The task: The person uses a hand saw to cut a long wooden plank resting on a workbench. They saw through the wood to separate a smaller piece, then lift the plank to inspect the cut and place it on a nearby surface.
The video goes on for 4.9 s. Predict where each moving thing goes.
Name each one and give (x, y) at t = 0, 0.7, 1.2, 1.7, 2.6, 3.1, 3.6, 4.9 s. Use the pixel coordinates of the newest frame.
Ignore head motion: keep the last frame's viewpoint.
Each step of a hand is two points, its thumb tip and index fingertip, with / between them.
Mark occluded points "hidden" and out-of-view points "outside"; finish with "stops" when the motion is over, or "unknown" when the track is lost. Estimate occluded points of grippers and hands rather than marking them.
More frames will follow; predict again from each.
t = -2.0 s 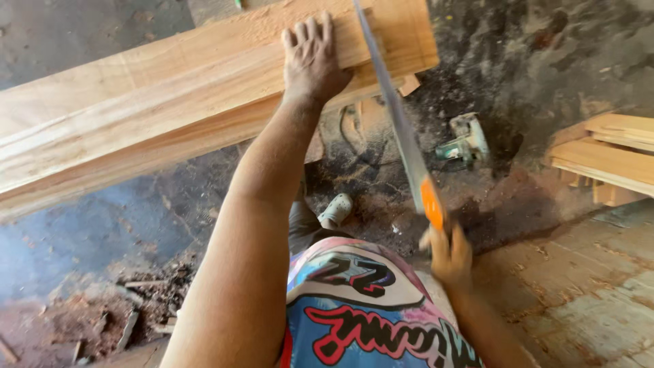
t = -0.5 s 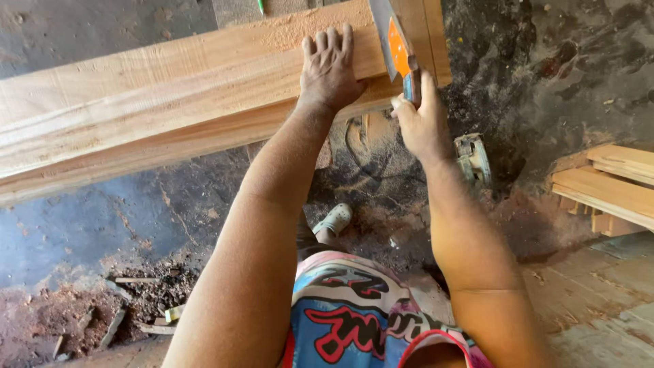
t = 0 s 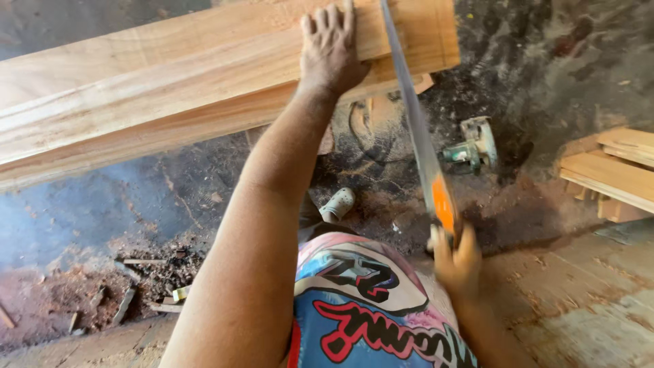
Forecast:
hand saw with orange handle: (422, 143) (409, 49) (418, 75) (424, 122) (412, 101) (414, 74) (410, 49) (419, 139)
left hand: (364, 62)/outside (365, 63)/outside (372, 58)/outside (369, 63)/outside (364, 61)/outside (366, 54)/outside (372, 50)/outside (366, 63)/(348, 0)
right hand: (434, 223)/(445, 210) (411, 112)/(418, 105) (425, 144)/(431, 134) (431, 193)/(440, 176) (411, 168)/(416, 161) (410, 137)/(417, 133) (406, 101)/(415, 97) (424, 216)/(432, 197)

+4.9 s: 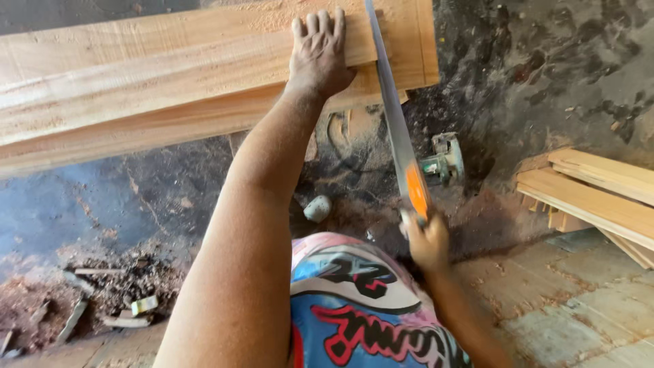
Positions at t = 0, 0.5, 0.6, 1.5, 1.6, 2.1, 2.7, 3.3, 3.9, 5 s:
hand saw with orange handle: (401, 138) (403, 14) (410, 24) (406, 50) (405, 32) (464, 26) (443, 44) (414, 21) (410, 23) (402, 47)
long narrow wooden plank: (179, 87) (179, 87) (179, 87) (85, 81) (82, 73) (98, 51) (160, 40) (222, 27) (187, 50) (137, 41)
left hand: (351, 61)/outside (353, 57)/outside (345, 73)/outside (175, 116)/(172, 51) (172, 94)/(170, 51) (168, 76)/(153, 15) (358, 53)/outside (398, 45)/(405, 0) (372, 52)/(371, 21) (364, 2)/outside
right hand: (404, 213)/(412, 194) (399, 95)/(408, 82) (403, 114)/(415, 101) (401, 143)/(414, 139) (398, 120)/(409, 110) (428, 113)/(443, 99) (437, 126)/(446, 119) (465, 113)/(464, 98) (464, 121)/(465, 107) (422, 142)/(419, 133)

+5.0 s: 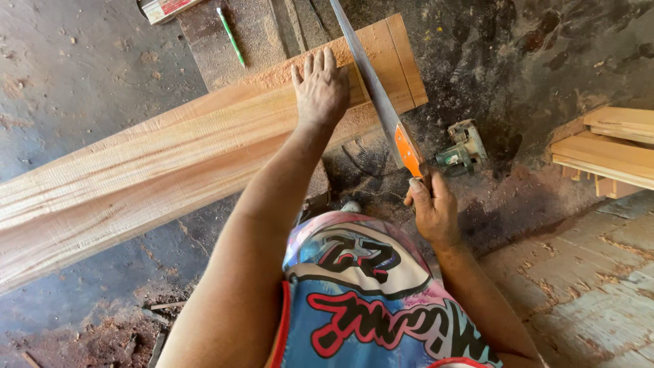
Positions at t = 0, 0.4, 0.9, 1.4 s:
hand saw with orange handle: (382, 102) (394, 126) (408, 174) (403, 179)
long narrow wooden plank: (174, 145) (195, 149) stops
left hand: (346, 64)/(324, 47) (350, 60)/(335, 71) stops
right hand: (416, 181)/(413, 170) (420, 190)/(415, 188) (440, 253)/(434, 242) (439, 254)/(433, 249)

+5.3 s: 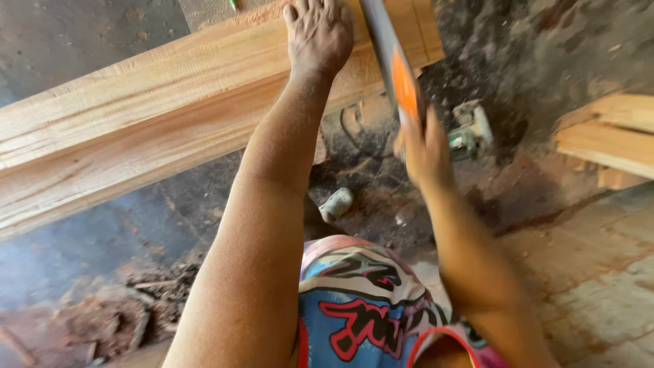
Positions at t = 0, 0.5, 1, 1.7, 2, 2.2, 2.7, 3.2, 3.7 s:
hand saw with orange handle: (394, 63) (389, 32) (390, 38) (398, 74) (402, 78) (389, 42) (386, 29) (390, 19) (392, 32)
right hand: (410, 125)/(406, 120) (400, 90)/(400, 95) (408, 95)/(403, 97) (417, 147)/(413, 144) (417, 139)/(417, 140) (409, 118)/(403, 118) (405, 97)/(401, 99) (409, 82)/(405, 82) (413, 93)/(411, 95)

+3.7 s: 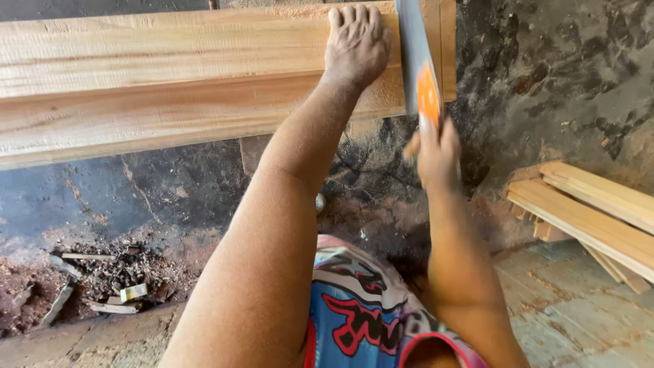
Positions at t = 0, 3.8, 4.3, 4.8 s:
hand saw with orange handle: (420, 66) (421, 157) (422, 153) (422, 145)
left hand: (386, 29)/(370, 23) (379, 19)/(362, 4) (385, 21)/(368, 0) (384, 21)/(368, 12)
right hand: (426, 126)/(421, 126) (434, 229)/(429, 218) (434, 233)/(427, 224) (433, 216)/(423, 219)

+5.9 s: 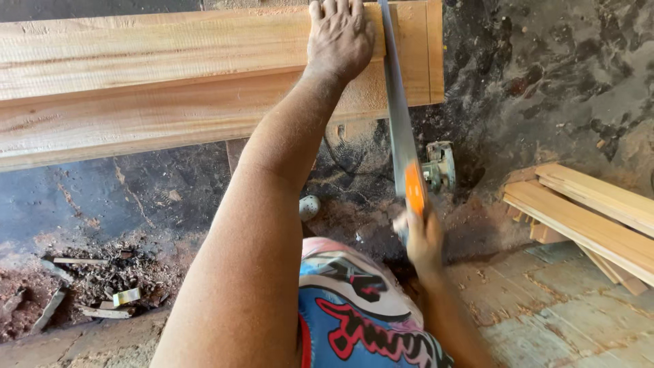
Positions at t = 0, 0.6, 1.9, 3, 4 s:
hand saw with orange handle: (404, 138) outside outside hidden hidden
long narrow wooden plank: (184, 59) (184, 59) outside (178, 182) (497, 128)
right hand: (413, 207)/(405, 209) outside (178, 101)/(117, 28) (355, 216)/(378, 183) (499, 209)/(530, 197)

